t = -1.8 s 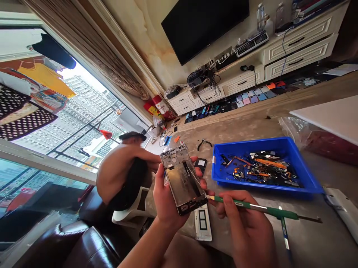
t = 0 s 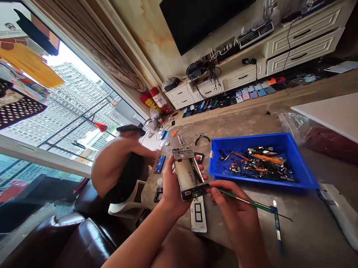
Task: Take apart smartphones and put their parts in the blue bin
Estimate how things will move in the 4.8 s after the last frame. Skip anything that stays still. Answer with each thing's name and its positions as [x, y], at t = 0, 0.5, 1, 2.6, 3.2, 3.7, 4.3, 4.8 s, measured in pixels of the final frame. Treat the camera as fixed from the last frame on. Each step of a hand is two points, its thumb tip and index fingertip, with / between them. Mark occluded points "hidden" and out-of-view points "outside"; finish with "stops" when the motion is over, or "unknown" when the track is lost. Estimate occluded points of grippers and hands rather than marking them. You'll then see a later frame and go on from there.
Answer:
opened smartphone chassis: [189, 173] [189, 172] [186, 172] hidden [196, 180] [178, 171] [186, 188] [137, 208]
green-handled pry tool: [249, 203] [248, 207] [275, 217] [231, 194] [221, 183] [305, 210] [334, 176] hidden
black flex ribbon cable: [195, 171] [198, 173] [217, 169] hidden hidden hidden hidden hidden
thin white antenna wire: hidden [200, 177] [194, 168] hidden hidden [244, 182] hidden hidden
small green circuit board: [200, 191] [198, 193] [193, 192] hidden hidden [188, 191] [194, 220] [149, 260]
right hand: [212, 189]/[210, 184] [210, 188]/[206, 186] [233, 185]/[230, 183] [201, 175]/[201, 169] [205, 177]/[206, 179] [265, 180]/[269, 179] [291, 173]/[296, 192] unknown

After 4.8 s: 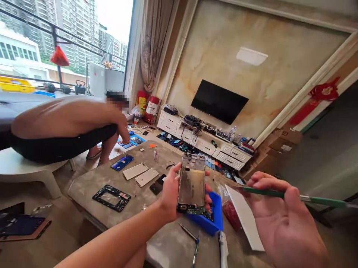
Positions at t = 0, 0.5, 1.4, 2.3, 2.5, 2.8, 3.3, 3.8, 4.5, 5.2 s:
green-handled pry tool: [296, 197] [238, 233] [227, 230] [231, 246] [223, 233] [231, 235] [230, 229] [231, 228] [236, 222] [244, 224]
small green circuit board: [196, 211] [197, 213] [192, 204] [191, 208] [192, 209] [191, 207] [192, 207] [193, 207] [198, 205] [203, 205]
left hand: [184, 165]/[211, 174] [181, 168]/[206, 175] [179, 164]/[202, 170] [181, 169]/[202, 175] [182, 170]/[202, 174] [179, 168]/[200, 173] [178, 166]/[200, 173] [179, 165]/[199, 171] [194, 197]/[193, 165] [200, 200]/[199, 165]
right hand: [291, 191]/[265, 194] [212, 224]/[209, 212] [208, 222]/[204, 215] [208, 226]/[203, 218] [211, 228]/[206, 218] [210, 223]/[206, 218] [211, 218]/[207, 211] [211, 218]/[208, 210] [213, 214]/[211, 206] [220, 214]/[217, 208]

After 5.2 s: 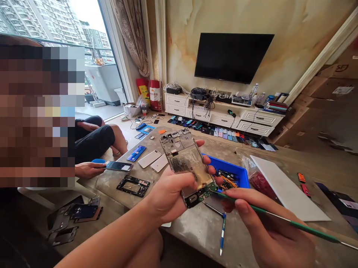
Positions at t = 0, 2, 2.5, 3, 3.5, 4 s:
opened smartphone chassis: [187, 167] [191, 171] [191, 172] [190, 171] [193, 176] [197, 177]
green-handled pry tool: [277, 217] hidden hidden [208, 217] outside outside
small green circuit board: [207, 191] [206, 193] [207, 191] [207, 190] [213, 193] [217, 196]
left hand: [201, 187]/[197, 139] [193, 160]/[201, 148] [190, 157]/[199, 149] [175, 150]/[198, 150] [178, 155]/[200, 156] [182, 156]/[205, 159]

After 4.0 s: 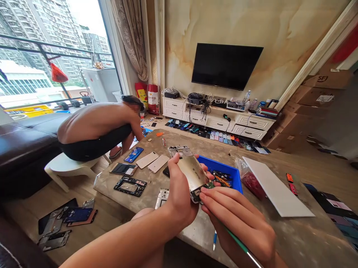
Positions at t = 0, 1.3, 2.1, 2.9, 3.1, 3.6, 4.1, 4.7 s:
opened smartphone chassis: [191, 172] [192, 170] [193, 172] [196, 171] [197, 172] [197, 171] [197, 170] [205, 175]
green-handled pry tool: [241, 245] [250, 236] [261, 245] [276, 244] [272, 243] [268, 243] [266, 242] [256, 227]
small green circuit board: [208, 187] [206, 188] [205, 193] [208, 199] [209, 199] [208, 199] [207, 198] [206, 202]
left hand: [178, 154]/[198, 156] [180, 152]/[202, 151] [181, 152]/[206, 150] [186, 150]/[214, 150] [187, 151]/[215, 151] [188, 151]/[211, 149] [189, 151]/[217, 153] [205, 157]/[220, 167]
right hand: [208, 209]/[200, 201] [223, 216]/[217, 211] [227, 217]/[222, 215] [231, 218]/[231, 221] [230, 219]/[229, 220] [229, 219]/[225, 220] [227, 221]/[225, 222] [218, 216]/[215, 214]

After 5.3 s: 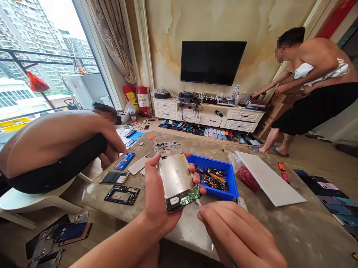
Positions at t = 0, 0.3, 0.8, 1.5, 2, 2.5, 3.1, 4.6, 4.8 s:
opened smartphone chassis: [177, 176] [178, 177] [178, 174] [181, 172] [181, 177] [178, 177] [171, 174] [166, 176] [166, 176]
green-handled pry tool: [227, 255] [229, 252] [250, 229] [258, 167] [233, 235] [188, 205] [222, 228] [232, 191] [236, 194]
left hand: [163, 153]/[190, 152] [167, 154]/[189, 154] [171, 155]/[189, 153] [173, 155]/[196, 155] [175, 158]/[194, 157] [166, 158]/[187, 158] [161, 155]/[179, 156] [148, 170]/[177, 148] [149, 167]/[177, 147]
right hand: [212, 226]/[201, 217] [209, 217]/[196, 205] [210, 205]/[199, 197] [225, 162]/[228, 162] [204, 221]/[195, 213] [204, 226]/[185, 221] [192, 211]/[180, 205] [196, 201]/[197, 198] [197, 205]/[196, 199]

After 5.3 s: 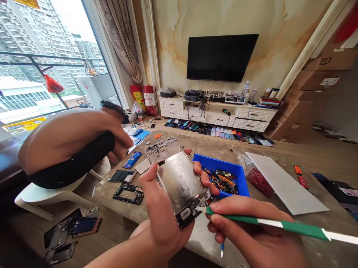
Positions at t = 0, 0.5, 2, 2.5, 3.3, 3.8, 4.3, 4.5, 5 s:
opened smartphone chassis: [179, 179] [182, 181] [180, 177] [170, 170] [153, 168] [168, 165] stops
green-handled pry tool: [270, 223] [205, 216] hidden [251, 239] [216, 263] [231, 244] [240, 240] [241, 240] hidden
left hand: [161, 163]/[189, 151] [167, 161]/[189, 157] [166, 159]/[186, 156] [162, 163]/[175, 156] [144, 161]/[156, 148] [162, 158]/[171, 150] [166, 157]/[171, 149] [167, 158]/[173, 150] [162, 160]/[174, 147]
right hand: [213, 217]/[212, 213] [215, 234]/[202, 227] unknown

